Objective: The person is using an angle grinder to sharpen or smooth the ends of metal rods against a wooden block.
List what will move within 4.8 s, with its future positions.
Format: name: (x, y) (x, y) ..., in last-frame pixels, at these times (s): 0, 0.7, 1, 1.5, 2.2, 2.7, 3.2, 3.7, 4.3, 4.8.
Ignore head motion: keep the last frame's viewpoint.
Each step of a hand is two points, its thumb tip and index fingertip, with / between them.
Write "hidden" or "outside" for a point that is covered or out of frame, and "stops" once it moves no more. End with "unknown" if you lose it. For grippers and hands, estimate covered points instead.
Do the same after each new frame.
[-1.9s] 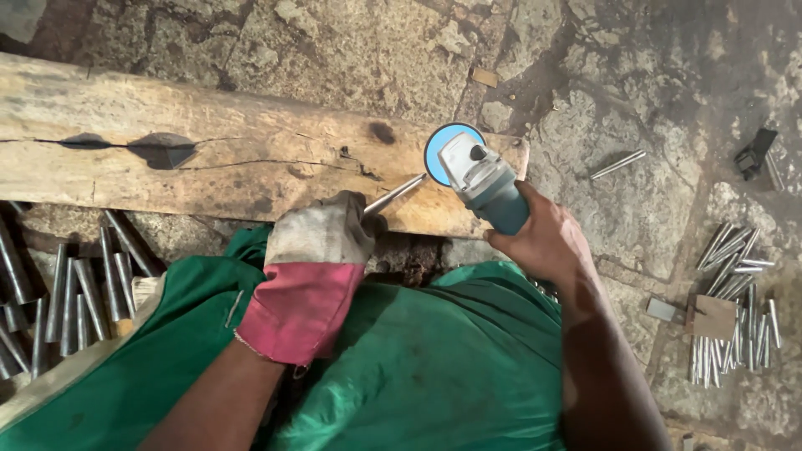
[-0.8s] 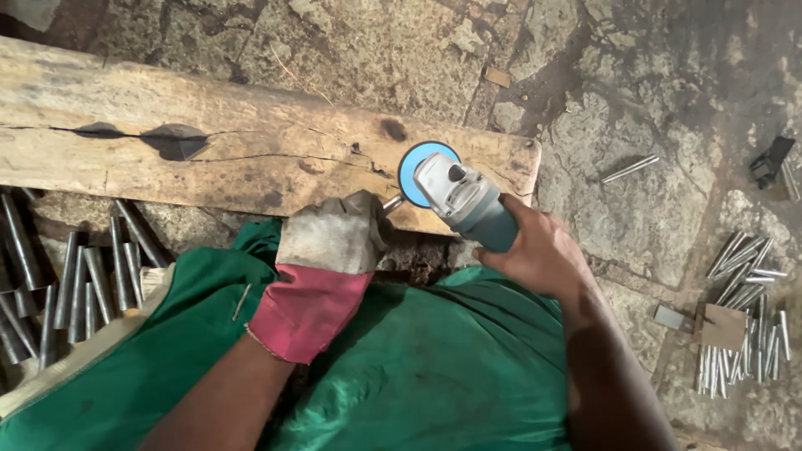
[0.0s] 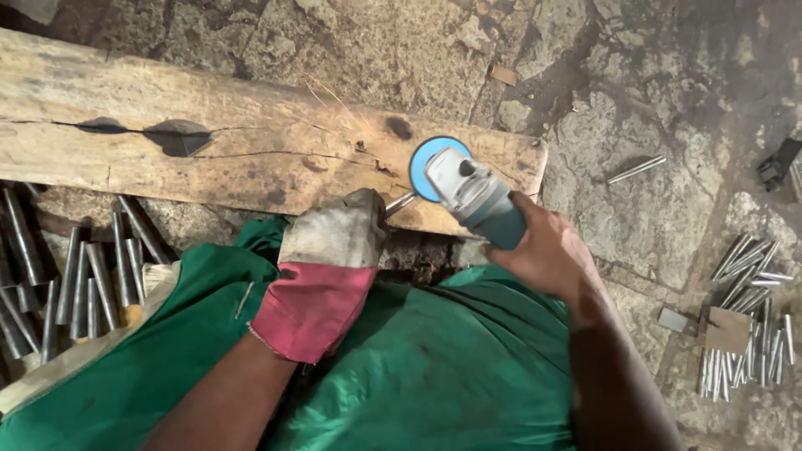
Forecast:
angle grinder with blue disc: (470, 194) (497, 183) (502, 180) (503, 181) (481, 188) (473, 186) (451, 199) (464, 192) (478, 185) (470, 187)
left hand: (378, 224)/(365, 217) (372, 224)/(357, 218) (375, 228)/(361, 222) (372, 221)/(364, 222) (364, 213)/(365, 216) (363, 207)/(364, 212) (375, 216)/(372, 211) (380, 221)/(377, 209) stops
right hand: (488, 253)/(514, 194) (507, 243)/(537, 188) (507, 243)/(543, 189) (508, 244)/(540, 189) (493, 251)/(524, 192) (486, 250)/(516, 194) (473, 256)/(500, 196) (476, 248)/(509, 188) (488, 245)/(523, 187) (482, 247)/(512, 191)

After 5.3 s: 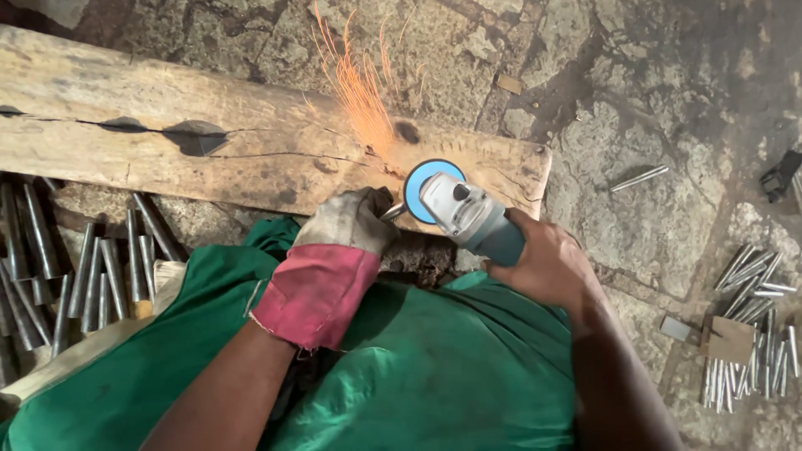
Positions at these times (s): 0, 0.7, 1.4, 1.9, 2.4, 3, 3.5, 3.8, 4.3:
angle grinder with blue disc: (466, 214) (502, 186) (476, 190) (464, 198) (475, 197) (477, 197) (502, 186) (497, 184) (469, 192)
tapered steel rod: (395, 210) (407, 192) (402, 198) (400, 202) (403, 200) (402, 198) (409, 193) (410, 194) (404, 200)
left hand: (400, 226)/(386, 209) (369, 215)/(363, 209) (378, 221)/(363, 211) (372, 221)/(363, 212) (371, 218)/(363, 213) (378, 224)/(368, 212) (377, 218)/(366, 213) (381, 222)/(362, 211) (374, 222)/(365, 208)
right hand: (489, 268)/(514, 211) (504, 245)/(538, 195) (476, 248)/(506, 201) (471, 255)/(508, 202) (485, 253)/(517, 202) (486, 252)/(517, 201) (505, 243)/(540, 196) (502, 243)/(536, 195) (480, 252)/(512, 198)

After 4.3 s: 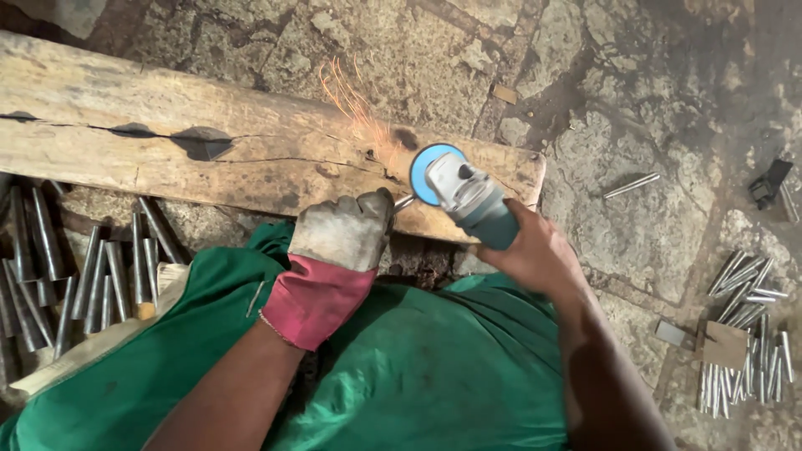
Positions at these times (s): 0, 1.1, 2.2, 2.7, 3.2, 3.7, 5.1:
angle grinder with blue disc: (467, 195) (466, 192) (462, 204) (484, 192) (476, 193) (487, 187) (450, 206)
left hand: (373, 224)/(365, 211) (371, 225)/(368, 218) (366, 222)/(359, 213) (371, 230)/(360, 215) (377, 224)/(362, 210) (379, 231)/(358, 210) (384, 240)/(376, 227)
right hand: (478, 254)/(509, 201) (480, 251)/(511, 197) (478, 257)/(504, 204) (493, 248)/(520, 198) (489, 252)/(514, 198) (494, 249)/(523, 195) (473, 261)/(492, 206)

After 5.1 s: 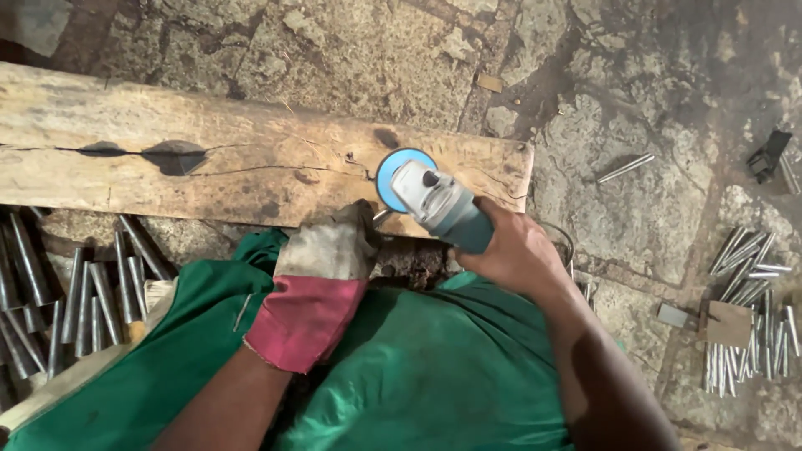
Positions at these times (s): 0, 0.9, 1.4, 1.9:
angle grinder with blue disc: (436, 202) (439, 204) (448, 195) (472, 178)
left hand: (369, 241)/(361, 228) (372, 239)/(360, 243) (369, 234)/(361, 241) (364, 249)/(360, 260)
right hand: (462, 257)/(479, 200) (463, 259)/(482, 203) (466, 251)/(493, 193) (483, 232)/(514, 182)

